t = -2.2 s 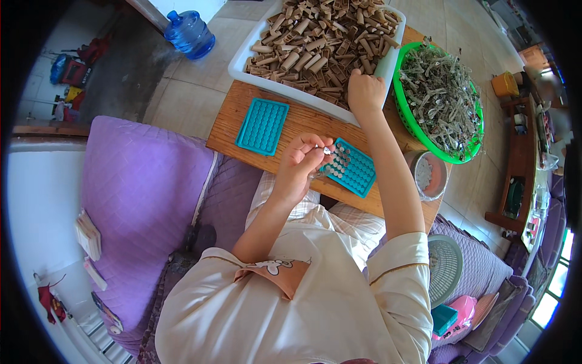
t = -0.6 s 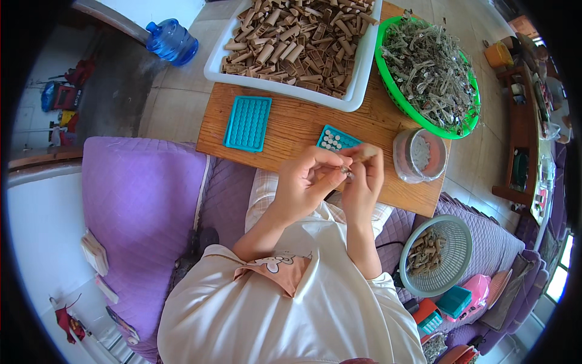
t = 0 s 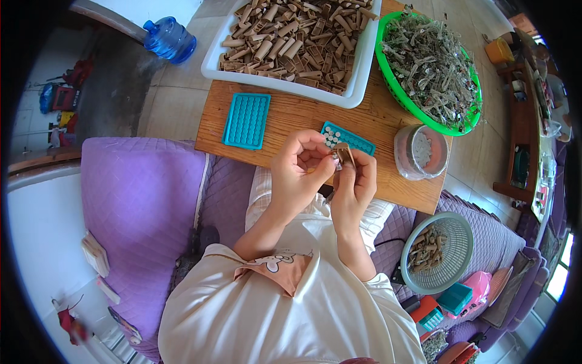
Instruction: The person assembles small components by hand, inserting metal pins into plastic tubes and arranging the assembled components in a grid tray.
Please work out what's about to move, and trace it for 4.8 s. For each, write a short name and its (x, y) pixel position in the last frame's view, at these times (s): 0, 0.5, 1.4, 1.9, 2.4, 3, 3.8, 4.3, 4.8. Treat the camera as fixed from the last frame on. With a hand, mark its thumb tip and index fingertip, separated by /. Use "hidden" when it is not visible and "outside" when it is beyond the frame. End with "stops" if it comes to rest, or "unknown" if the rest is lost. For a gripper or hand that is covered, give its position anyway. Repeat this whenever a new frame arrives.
brown plastic half-tube casing with inner compartments: (345, 157) (334, 155) (327, 154) (319, 152) (319, 150) (319, 146) (321, 145) (320, 151) (300, 170)
left hand: (332, 159)/(322, 138) (335, 161)/(345, 138) (328, 160)/(337, 144) (312, 152)/(326, 139) (314, 148)/(327, 136) (309, 142)/(325, 130) (304, 136)/(324, 132) (324, 158)/(322, 144) (300, 167)/(303, 159)
right hand: (344, 163)/(344, 155) (342, 164)/(335, 157) (336, 162)/(332, 153) (337, 163)/(344, 148) (340, 166)/(351, 150) (340, 165)/(346, 146) (339, 165)/(342, 143) (328, 162)/(333, 141) (339, 148)/(340, 135)

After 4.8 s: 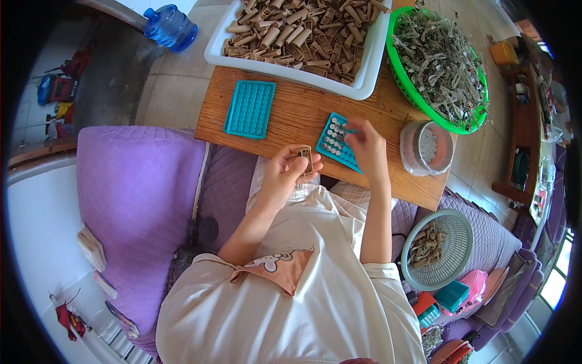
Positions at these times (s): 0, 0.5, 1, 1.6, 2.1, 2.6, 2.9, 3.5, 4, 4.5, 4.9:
brown plastic half-tube casing with inner compartments: (306, 161) (310, 157) (319, 162) (313, 164) (323, 165) (299, 170) (311, 172) (325, 163) (324, 169) (304, 165) (302, 167)
left hand: (306, 158)/(309, 150) (308, 154)/(312, 137) (321, 157)/(325, 143) (314, 158)/(318, 147) (324, 164)/(328, 148) (300, 161)/(308, 155) (314, 165)/(322, 159) (326, 166)/(331, 150) (325, 176)/(331, 160) (309, 163)/(318, 151) (307, 162)/(313, 155)
right hand: (345, 140)/(347, 127) (348, 130)/(345, 121) (329, 158)/(330, 151) (350, 140)/(352, 132) (338, 161)/(340, 158) (351, 141)/(354, 131) (346, 135)/(347, 123) (334, 163)/(345, 152) (336, 170)/(341, 155) (325, 141)/(321, 118) (323, 47)/(321, 42)

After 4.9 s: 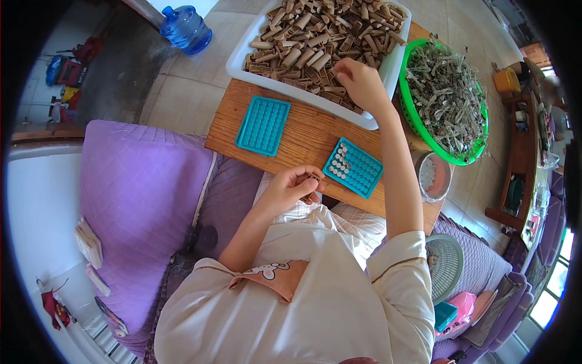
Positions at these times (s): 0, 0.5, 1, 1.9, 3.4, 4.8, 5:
brown plastic half-tube casing with inner compartments: (310, 187) (311, 201) (306, 196) (311, 194) (362, 183) (337, 166) (354, 188)
brown plastic half-tube cover: hidden hidden hidden (366, 65) (373, 187) (343, 167) (360, 189)
bundled LED string light: hidden hidden hidden hidden (336, 154) hidden (350, 156)
left hand: (316, 183)/(321, 177) (318, 209)/(324, 200) (312, 210)/(318, 196) (318, 192)/(325, 182) (363, 197)/(367, 169) (339, 180)/(352, 165) (353, 196)/(362, 177)
right hand: (340, 74)/(338, 68) (329, 47)/(325, 38) (333, 38)/(320, 23) (373, 68)/(373, 62) (360, 198)/(371, 186) (419, 184)/(420, 177) (427, 172)/(429, 167)

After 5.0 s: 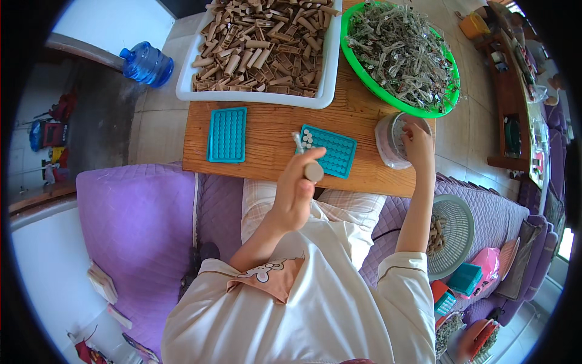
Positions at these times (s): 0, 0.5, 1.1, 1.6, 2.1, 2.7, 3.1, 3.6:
brown plastic half-tube casing with inner compartments: (311, 172) (323, 173) (334, 168) (338, 172) (336, 171) (333, 171) (326, 156) (353, 188)
brown plastic half-tube cover: (317, 172) (328, 173) (338, 169) (342, 173) (338, 171) (336, 171) (328, 154) (357, 190)
bundled LED string light: (297, 142) (277, 156) (330, 216) (330, 216) hidden hidden hidden (334, 130)
small white plastic tab: hidden hidden (351, 157) (346, 159) hidden hidden hidden (348, 212)
left hand: (308, 181)/(320, 159) (325, 177)/(325, 158) (317, 154)/(340, 156) (323, 157)/(346, 156) (325, 156)/(341, 160) (324, 156)/(340, 154) (317, 148)/(325, 140) (351, 215)/(335, 213)
right hand: (406, 136)/(406, 130) (403, 129)/(402, 125) (359, 152)/(361, 148) (351, 157)/(351, 153) (342, 161)/(344, 157) (340, 156)/(341, 155) (362, 134)/(358, 134) (379, 185)/(336, 178)

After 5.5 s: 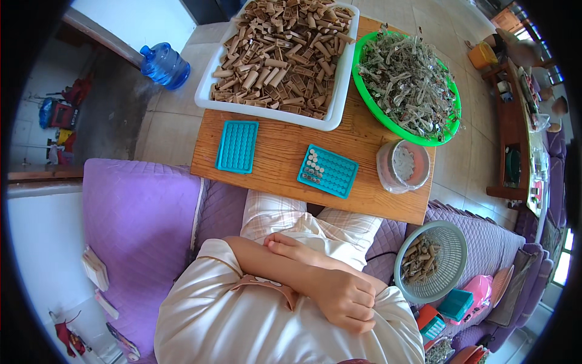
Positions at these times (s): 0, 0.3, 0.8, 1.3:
left hand: (364, 319)/(369, 317) (356, 320)/(361, 316) (342, 310)/(347, 308) (341, 308)/(345, 305)
right hand: (268, 242)/(263, 247) (294, 233)/(290, 243) (284, 234)/(280, 246) (279, 238)/(279, 247)

